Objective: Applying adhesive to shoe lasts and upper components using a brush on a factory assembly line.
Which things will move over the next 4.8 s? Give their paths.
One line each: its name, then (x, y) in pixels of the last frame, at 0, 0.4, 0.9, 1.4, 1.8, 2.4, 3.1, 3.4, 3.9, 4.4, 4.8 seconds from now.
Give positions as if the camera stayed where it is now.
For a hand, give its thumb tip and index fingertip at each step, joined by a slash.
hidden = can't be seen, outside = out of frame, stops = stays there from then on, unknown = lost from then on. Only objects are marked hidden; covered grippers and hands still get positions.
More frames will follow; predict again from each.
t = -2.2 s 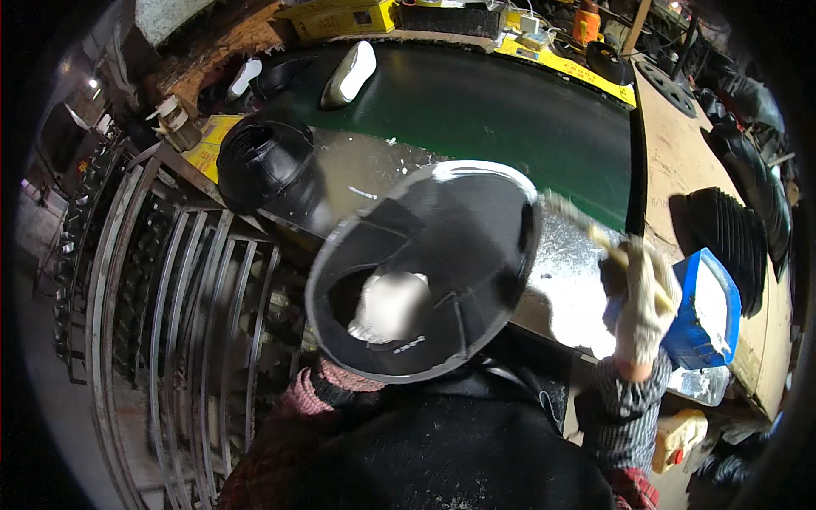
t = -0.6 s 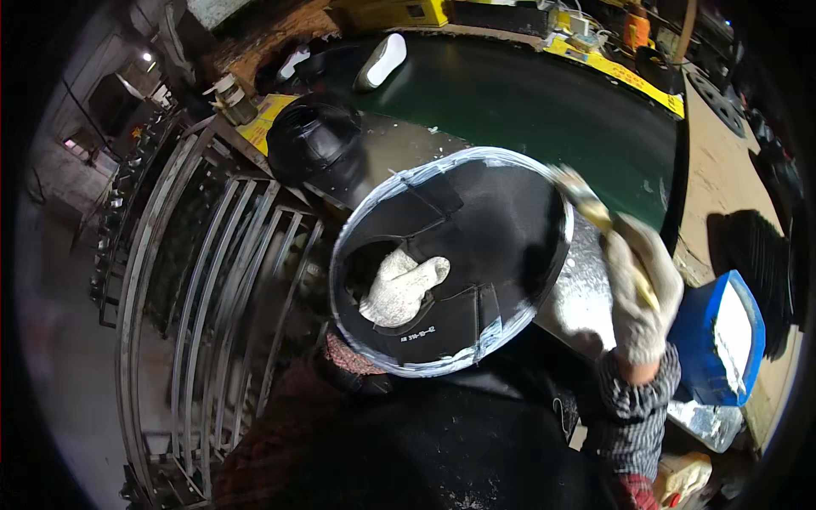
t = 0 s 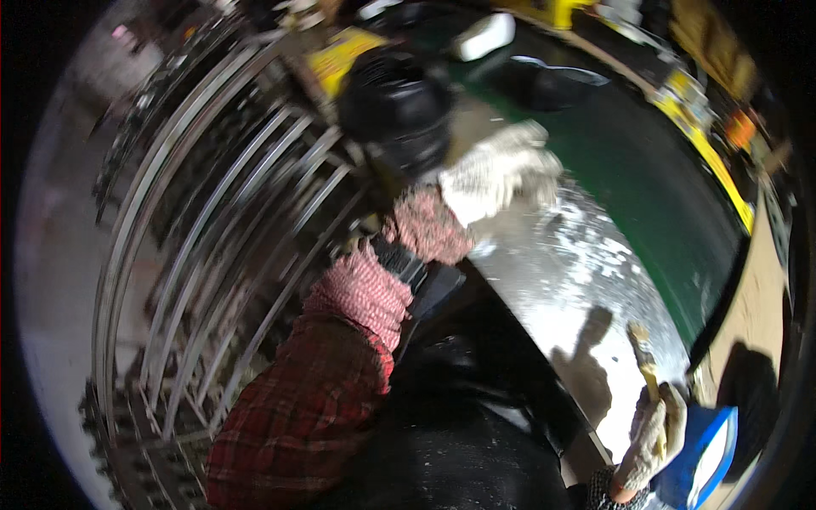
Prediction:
wooden-handled glue brush: (648, 370) (617, 352) (638, 385) (674, 376) (711, 499) (674, 447) (552, 329) (500, 385) (592, 357) (585, 361) (547, 319)
shoe last with white insole: hidden hidden (330, 272) (365, 313) (578, 362) (496, 320) (507, 322) (512, 318) (505, 325) (496, 323) (489, 301)
left hand: (526, 168)/(544, 158) (320, 318)/(321, 318) (328, 269)/(320, 269) (336, 358)/(372, 343) (472, 363)/(536, 334) (436, 299)/(480, 338) (446, 307)/(485, 329) (456, 292)/(492, 323) (452, 304)/(485, 325) (436, 306)/(472, 328) (435, 277)/(464, 285)
right hand: (661, 403)/(665, 388) (634, 371)/(640, 359) (650, 399)/(659, 386) (674, 408)/(689, 394) unknown

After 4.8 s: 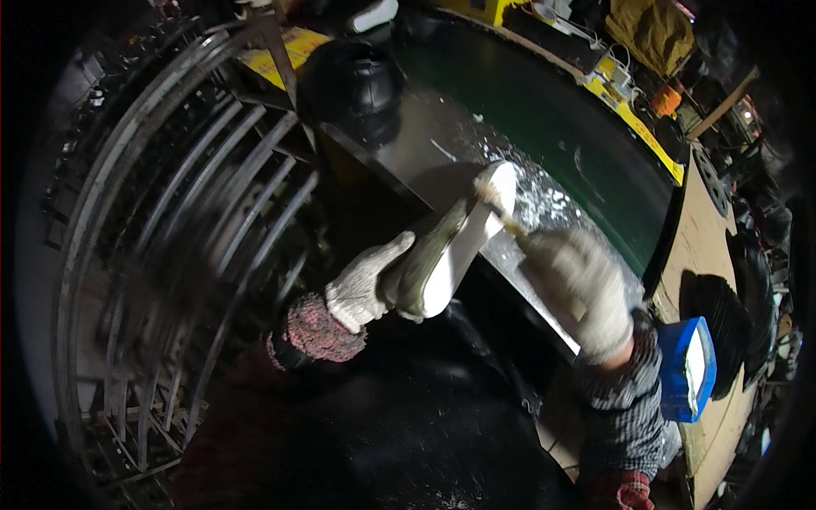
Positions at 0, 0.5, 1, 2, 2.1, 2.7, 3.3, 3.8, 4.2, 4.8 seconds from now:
wooden-handled glue brush: (513, 227) (573, 287) (659, 309) (608, 242) (613, 256) (539, 238) (588, 346) (595, 334) (592, 318) (585, 267)
shoe last with white insole: (453, 242) (506, 53) stops
black shoe upper: (353, 80) (365, 89) (306, 20) (445, 246) (446, 241) (519, 230) (513, 210) (471, 213) (447, 65) (447, 65)
left hand: (399, 232)/(425, 238) (373, 53)/(363, 38) (306, 38)/(314, 17) (478, 285)/(491, 272) (478, 281)/(491, 269) (484, 267)/(499, 256) (496, 255)/(510, 242) (514, 227)/(526, 213) (531, 158)/(539, 139) (258, 323)/(253, 328)
right hand: (529, 276)/(529, 246) (584, 321)/(593, 300) (663, 356)/(671, 342) (629, 263)/(621, 249) (628, 277)/(620, 267) (521, 302)/(543, 257) (630, 359)/(625, 347) (595, 373)/(597, 365) (614, 335)/(612, 330) (601, 284)/(604, 285)

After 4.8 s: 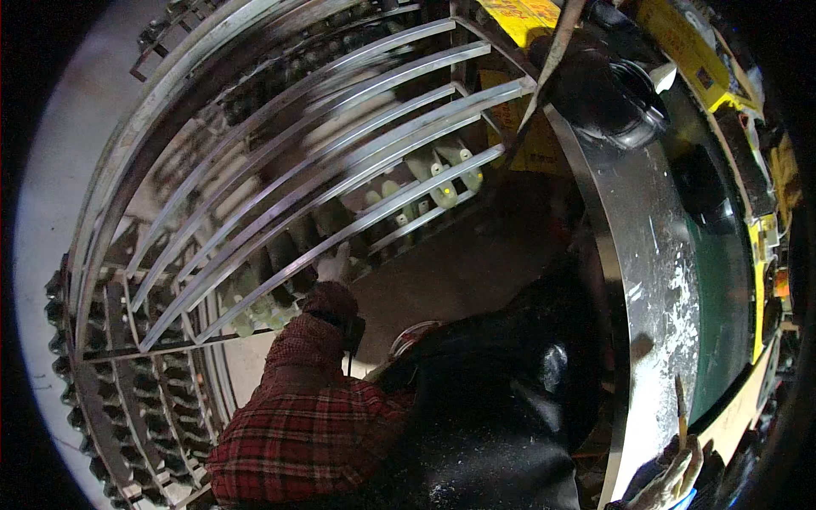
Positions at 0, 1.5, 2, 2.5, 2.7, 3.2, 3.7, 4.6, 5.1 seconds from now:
wooden-handled glue brush: (682, 421) outside (690, 387) (692, 382) (670, 422) (606, 445) (628, 435) (653, 467) (683, 419)
shoe last with white insole: hidden (584, 313) (578, 318) (585, 344) (596, 341) (605, 327) (578, 338) (702, 150) (702, 150)
left hand: (349, 250)/(338, 250) (586, 340)/(590, 360) (570, 312)/(580, 358) (561, 318)/(581, 360) (582, 329)/(597, 361) (580, 336)/(593, 339) (562, 329)/(566, 355) (591, 284)/(585, 296) (435, 272)/(434, 279)
right hand: (682, 442)/(682, 442) outside (687, 411)/(689, 400) (703, 411)/(698, 397) (664, 438)/(667, 422) (639, 474)/(640, 453) (635, 458)/(652, 446) (641, 492)/(650, 485) (682, 450)/(686, 432)

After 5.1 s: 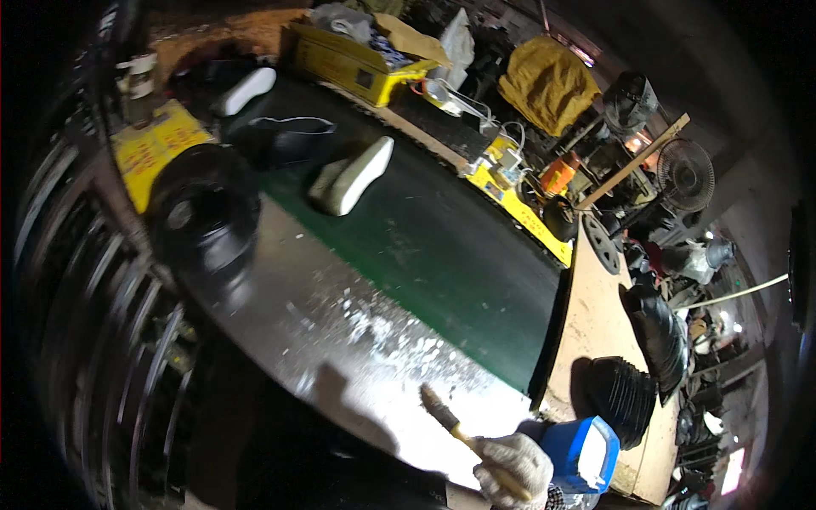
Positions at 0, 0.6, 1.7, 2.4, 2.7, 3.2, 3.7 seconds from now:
wooden-handled glue brush: (464, 437) (459, 302) (503, 498) (536, 494) (541, 491) (537, 504) (618, 468)
black shoe upper: (204, 207) (204, 207) (204, 207) (204, 207) (206, 203) (213, 170) (397, 380)
left hand: (221, 426)/(223, 432) (236, 410)/(239, 416) (212, 432)/(220, 437) (179, 285)/(166, 254) (186, 190)/(170, 162) (166, 157)/(168, 147) (404, 430)/(388, 439)
right hand: (489, 462)/(483, 441) (479, 331)/(481, 290) outside/(521, 506) (546, 505)/(554, 488) (551, 504)/(561, 491) outside/(556, 508) (630, 468)/(626, 468)

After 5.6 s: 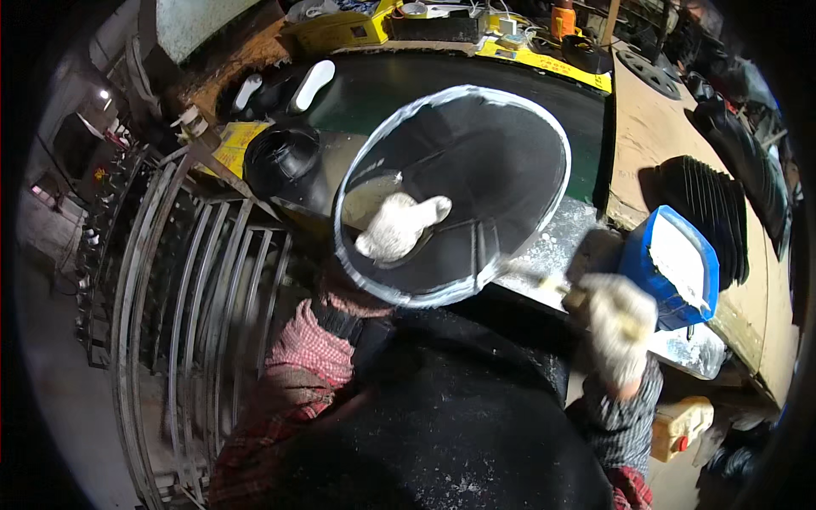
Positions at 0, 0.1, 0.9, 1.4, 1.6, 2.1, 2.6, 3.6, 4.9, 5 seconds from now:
wooden-handled glue brush: (555, 286) (625, 259) (534, 249) (564, 241) (517, 237) (465, 223) (475, 248) (716, 311) (453, 306) (471, 307)
black shoe upper: (453, 195) (438, 204) (389, 200) (319, 91) stops
shoe last with white insole: hidden hidden hidden hidden hidden hidden (285, 354) (431, 262) (433, 249) (427, 253)
left hand: (437, 214)/(436, 231) (424, 223)/(429, 237) (383, 207)/(391, 195) (355, 157)/(371, 158) (338, 335)/(350, 330) (280, 378)/(274, 382) (291, 368)/(307, 363) (378, 272)/(427, 300) (397, 257)/(431, 258) (396, 259)/(428, 259)
right hand: (596, 298)/(591, 283) (626, 260)/(622, 244) (550, 257)/(555, 244) (580, 250)/(582, 234) (532, 240)/(534, 230) (475, 224)/(483, 216) (490, 246)/(497, 245) (738, 315)/(731, 312) (473, 300)/(478, 289) (494, 314)/(497, 299)

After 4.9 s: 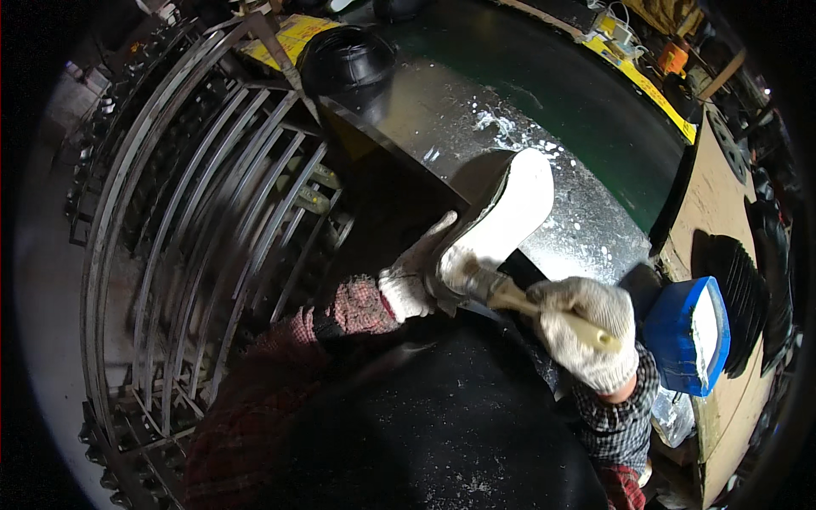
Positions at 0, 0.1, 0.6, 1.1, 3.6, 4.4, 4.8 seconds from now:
wooden-handled glue brush: (523, 302) (537, 308) (608, 202) (528, 257) (620, 180) (502, 212) (616, 312)
shoe last with white insole: (497, 223) (491, 225) (475, 238) (470, 155) outside stops
black shoe upper: (347, 64) (347, 64) (347, 64) (347, 64) (485, 198) (560, 176) (548, 168)
left hand: (449, 215)/(487, 231) (448, 217)/(486, 230) (418, 231)/(456, 246) (422, 153)/(454, 161) (496, 217)/(511, 190) (541, 202)/(549, 212) (547, 175)/(554, 184)
right hand: (551, 305)/(551, 292) (566, 327)/(563, 308) (611, 225)/(611, 212) (532, 286)/(539, 280) (643, 218)/(648, 194) (499, 268)/(521, 219) (647, 343)/(639, 326)

